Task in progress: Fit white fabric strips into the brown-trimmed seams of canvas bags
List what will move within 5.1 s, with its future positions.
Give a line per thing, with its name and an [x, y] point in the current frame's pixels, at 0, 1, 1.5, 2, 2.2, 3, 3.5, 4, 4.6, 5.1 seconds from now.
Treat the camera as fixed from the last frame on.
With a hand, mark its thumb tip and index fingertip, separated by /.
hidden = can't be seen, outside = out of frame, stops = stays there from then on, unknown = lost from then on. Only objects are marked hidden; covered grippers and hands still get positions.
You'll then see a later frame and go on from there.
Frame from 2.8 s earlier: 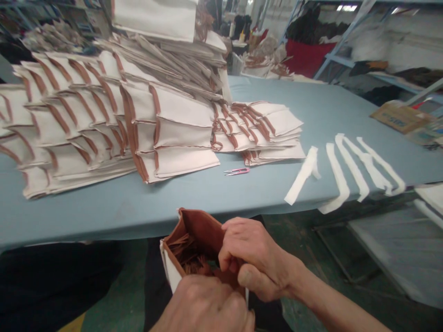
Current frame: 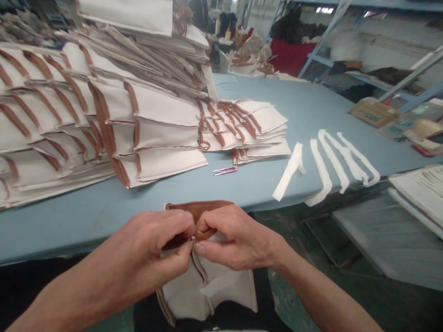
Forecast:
white canvas bag with brown trim: [204, 266] [195, 268] [201, 267] [207, 265] [206, 265] [209, 269] [210, 266] [217, 273] [224, 273] [219, 279]
left hand: [180, 238]/[178, 256] [157, 263]/[193, 257] unknown
right hand: [193, 248]/[205, 247] [185, 254]/[193, 252] [195, 262]/[199, 261] [202, 260]/[205, 261] [203, 251]/[208, 261] [204, 253]/[210, 260] [203, 250]/[209, 255] [203, 258]/[214, 240] [205, 260]/[225, 255] [212, 261]/[222, 265]

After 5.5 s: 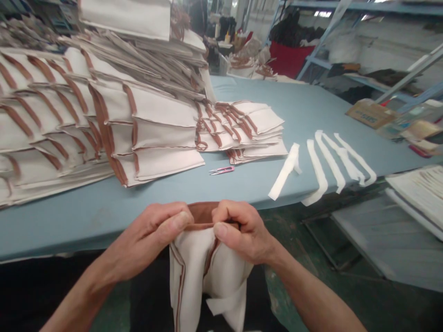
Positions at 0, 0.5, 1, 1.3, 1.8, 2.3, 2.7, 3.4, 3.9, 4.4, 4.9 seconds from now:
white canvas bag with brown trim: [209, 266] [212, 257] [211, 259] [205, 261] [198, 263] [197, 262] [198, 263] [198, 263] [200, 261] stops
left hand: [189, 215]/[178, 242] [194, 229]/[196, 234] [200, 229]/[195, 241] [202, 231]/[190, 244] [192, 239]/[189, 254] [192, 235]/[190, 251] [195, 236]/[185, 255] [192, 239]/[184, 257] [195, 237]/[187, 254] [197, 233]/[191, 248] [196, 233]/[197, 247]
right hand: [209, 230]/[224, 235] [231, 200]/[242, 209] [227, 210]/[224, 213] [204, 236]/[209, 235] [203, 238]/[205, 244] [199, 237]/[202, 240] [200, 240]/[205, 244] [197, 242]/[209, 247] [201, 240]/[213, 244] [200, 237]/[212, 241] [201, 235]/[212, 238]

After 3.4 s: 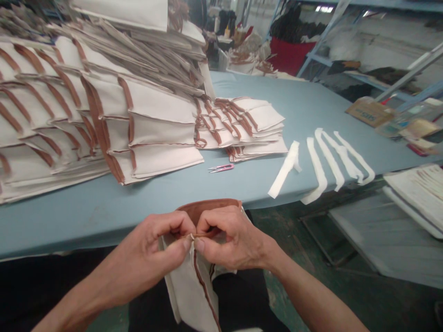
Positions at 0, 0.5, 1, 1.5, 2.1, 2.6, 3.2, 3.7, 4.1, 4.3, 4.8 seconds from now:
left hand: [191, 239]/[184, 257] [195, 237]/[186, 254] [196, 232]/[190, 248] [195, 233]/[196, 247] [197, 234]/[194, 250] [194, 232]/[190, 250] [191, 234]/[194, 245] [190, 236]/[190, 251] [188, 232]/[190, 238] [191, 230]/[188, 239] [194, 244]/[184, 255]
right hand: [197, 242]/[209, 247] [201, 240]/[213, 244] [200, 237]/[212, 240] [200, 234]/[212, 238] [198, 238]/[211, 240] [199, 238]/[210, 241] [200, 237]/[208, 239] [202, 238]/[211, 242] [200, 235]/[206, 238] [197, 235]/[201, 239] [196, 240]/[203, 243]

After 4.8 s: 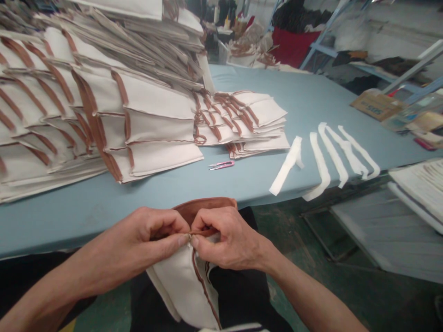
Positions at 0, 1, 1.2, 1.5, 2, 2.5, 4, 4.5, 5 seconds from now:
white canvas bag with brown trim: [191, 263] [193, 261] [192, 261] [189, 261] [193, 261] [193, 262] [193, 252] [187, 257] [180, 266]
left hand: [192, 244]/[183, 255] [193, 236]/[180, 251] [189, 233]/[177, 251] [182, 235]/[175, 251] [186, 222]/[183, 232] [192, 238]/[192, 242] [192, 226]/[183, 241] [194, 225]/[178, 244] [185, 238]/[176, 258]
right hand: [194, 240]/[202, 244] [196, 230]/[198, 235] [195, 227]/[194, 233] [195, 230]/[195, 239] [195, 216]/[199, 224] [200, 225]/[198, 234] [205, 221]/[204, 226] [201, 223]/[199, 229] [196, 236]/[197, 242]

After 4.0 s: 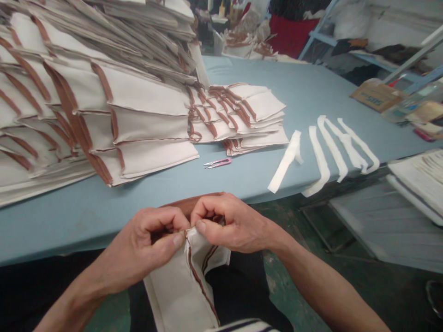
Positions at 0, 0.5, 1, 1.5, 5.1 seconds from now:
white canvas bag with brown trim: [186, 263] [179, 268] [172, 279] [173, 276] [162, 290]
left hand: [184, 233]/[175, 249] [186, 232]/[171, 253] [177, 247]/[169, 269] [181, 240]/[164, 263] unknown
right hand: [199, 228]/[198, 233] [194, 230]/[193, 237] [188, 245]/[190, 252] [188, 238]/[190, 248] [192, 253]/[188, 267]

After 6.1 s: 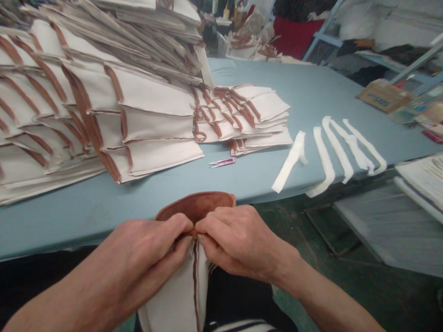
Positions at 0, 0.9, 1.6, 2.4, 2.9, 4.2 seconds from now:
white canvas bag with brown trim: [183, 264] [172, 272] [166, 275] [171, 275] [189, 258] [192, 273]
left hand: [188, 239]/[187, 253] [189, 242]/[165, 259] [174, 240]/[157, 259] [186, 233]/[163, 239] [160, 212]/[169, 235] [192, 231]/[178, 243]
right hand: [200, 228]/[202, 241] [194, 244]/[199, 260] [184, 242]/[185, 251] [193, 231]/[189, 233] [221, 205]/[217, 210] [186, 239]/[185, 214]

